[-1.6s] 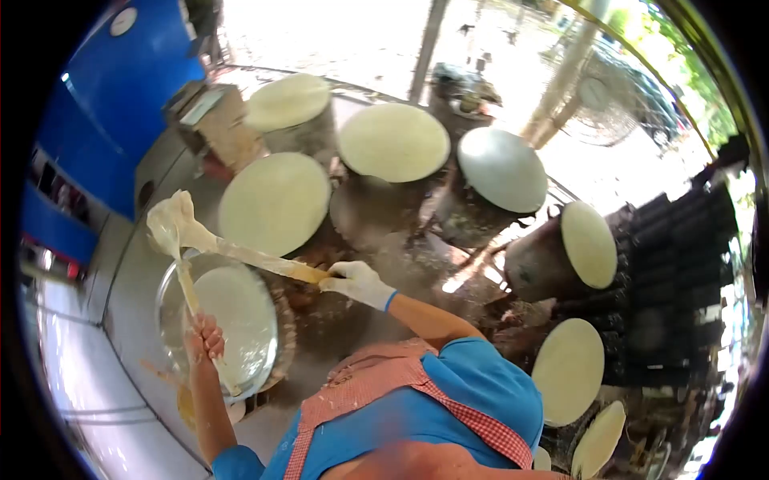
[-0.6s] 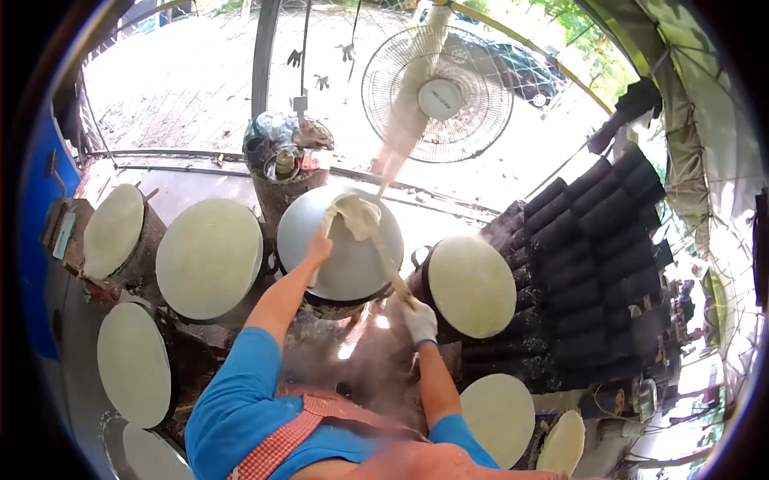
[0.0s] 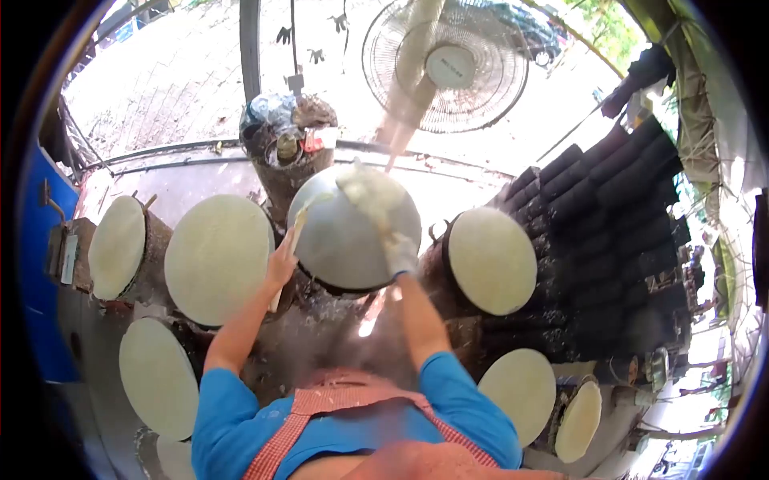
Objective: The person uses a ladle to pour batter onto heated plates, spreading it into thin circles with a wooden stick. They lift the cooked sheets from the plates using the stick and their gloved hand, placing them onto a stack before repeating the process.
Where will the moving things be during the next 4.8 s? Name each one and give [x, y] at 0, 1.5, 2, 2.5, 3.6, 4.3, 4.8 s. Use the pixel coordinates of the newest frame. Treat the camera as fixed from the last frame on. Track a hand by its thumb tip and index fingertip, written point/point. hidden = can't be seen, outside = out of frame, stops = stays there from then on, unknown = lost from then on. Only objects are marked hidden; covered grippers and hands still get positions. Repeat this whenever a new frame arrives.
metal ladle with wooden handle: [297, 230] [280, 291] [277, 327] [275, 348] [258, 383] [233, 405] [243, 401]
long flat wooden stick: [375, 216] [405, 208] [361, 209] [348, 225] [425, 279] [358, 307] [326, 303]
left hand: [291, 256]/[290, 227] [284, 322]/[271, 294] [292, 359]/[273, 340] [294, 379]/[276, 364] [274, 412]/[255, 390] [238, 430]/[239, 431] [247, 428]/[252, 412]
right hand: [388, 239]/[394, 237] [414, 232]/[411, 232] [399, 223]/[395, 223] [400, 233]/[394, 232] [484, 299]/[480, 295] [361, 340]/[364, 334] [348, 335]/[354, 327]

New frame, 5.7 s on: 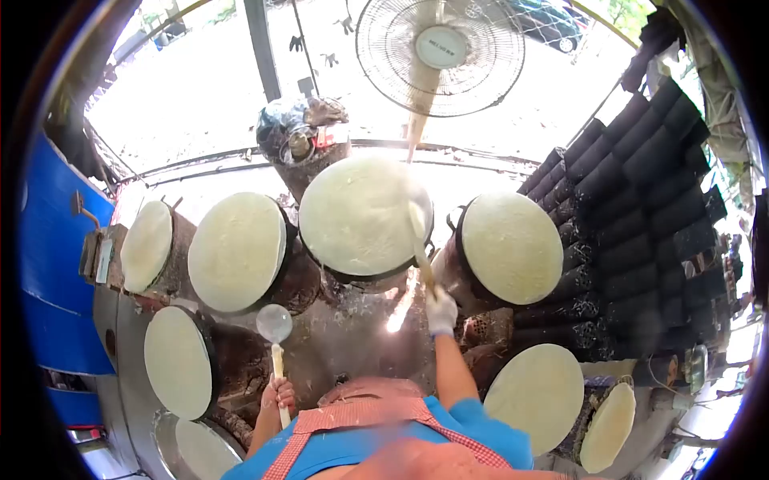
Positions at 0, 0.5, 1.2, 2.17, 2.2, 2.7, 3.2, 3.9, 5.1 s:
metal ladle with wooden handle: [278, 358] [272, 355] [265, 323] [311, 328] [312, 332] [366, 441] outside outside outside
long flat wooden stick: [422, 252] [419, 257] [414, 251] [370, 303] [370, 313] [479, 475] outside outside [659, 463]
left hand: [274, 373]/[274, 387] [270, 373]/[265, 386] [263, 334]/[258, 347] [308, 331]/[301, 340] [308, 335]/[298, 346] [363, 437]/[354, 444] outside outside outside
right hand: [425, 289]/[430, 287] [417, 262]/[416, 262] [423, 264]/[428, 263] [385, 367]/[398, 359] [386, 372]/[398, 364] outside outside outside outside

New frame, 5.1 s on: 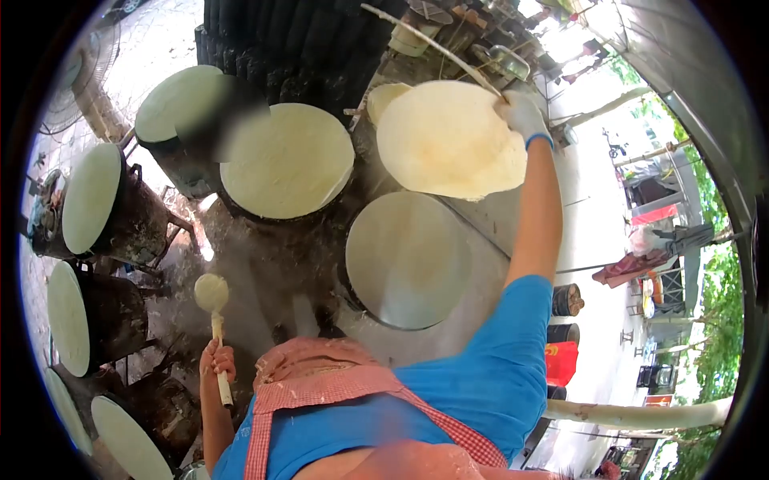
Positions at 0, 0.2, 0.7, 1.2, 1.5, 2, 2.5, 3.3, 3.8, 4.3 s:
metal ladle with wooden handle: [217, 329] [231, 329] [249, 324] [239, 398] outside outside outside outside [372, 364] [403, 232]
long flat wooden stick: [437, 49] [513, 40] [486, 141] [352, 111] [171, 403] outside outside outside [452, 336] [477, 295]
thin round cooked sheet: [451, 140] [450, 106] [413, 123] [409, 118] stops
left hand: [214, 340]/[223, 333] [225, 341]/[234, 331] [244, 334]/[256, 320] [244, 406]/[250, 406] outside outside outside outside [377, 375]/[375, 365] [393, 256]/[397, 232]
right hand: [499, 104]/[501, 107] [512, 85]/[512, 91] [452, 148]/[446, 153] [366, 157]/[371, 159] [206, 374]/[201, 362] outside outside outside [479, 373]/[480, 367] [481, 336]/[481, 327]

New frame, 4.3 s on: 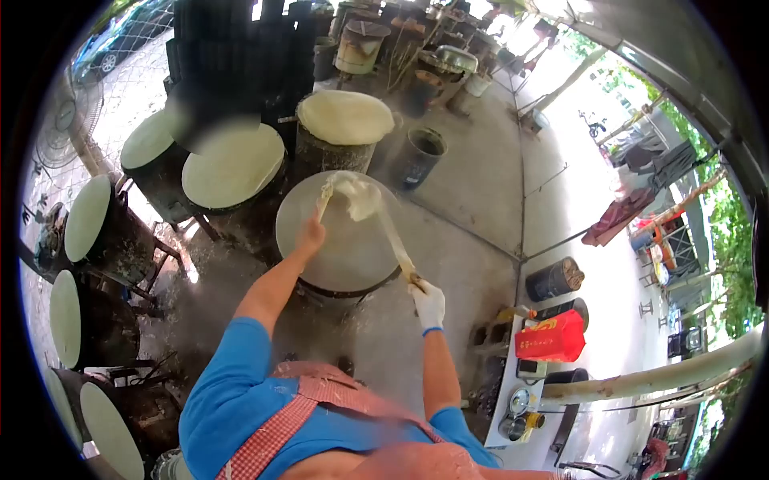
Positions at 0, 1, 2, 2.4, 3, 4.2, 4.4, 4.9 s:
metal ladle with wooden handle: [324, 200] [255, 268] [252, 321] [303, 122] [288, 100] [223, 364] [223, 373] [221, 398]
long flat wooden stick: [395, 240] [385, 227] [399, 218] hidden hidden [414, 293] [328, 308] [318, 305]
left hand: [320, 225]/[319, 202] [250, 302]/[246, 271] [263, 344]/[250, 328] [324, 174]/[348, 148] [327, 154]/[365, 107] [220, 382]/[226, 368] [220, 386]/[227, 376] [220, 411]/[227, 401]
right hand: [410, 284]/[412, 276] [379, 267]/[381, 265] [402, 231]/[400, 232] [398, 232]/[393, 233] [381, 235]/[376, 236] [455, 336]/[453, 331] [347, 342]/[350, 336] [336, 339]/[343, 334]

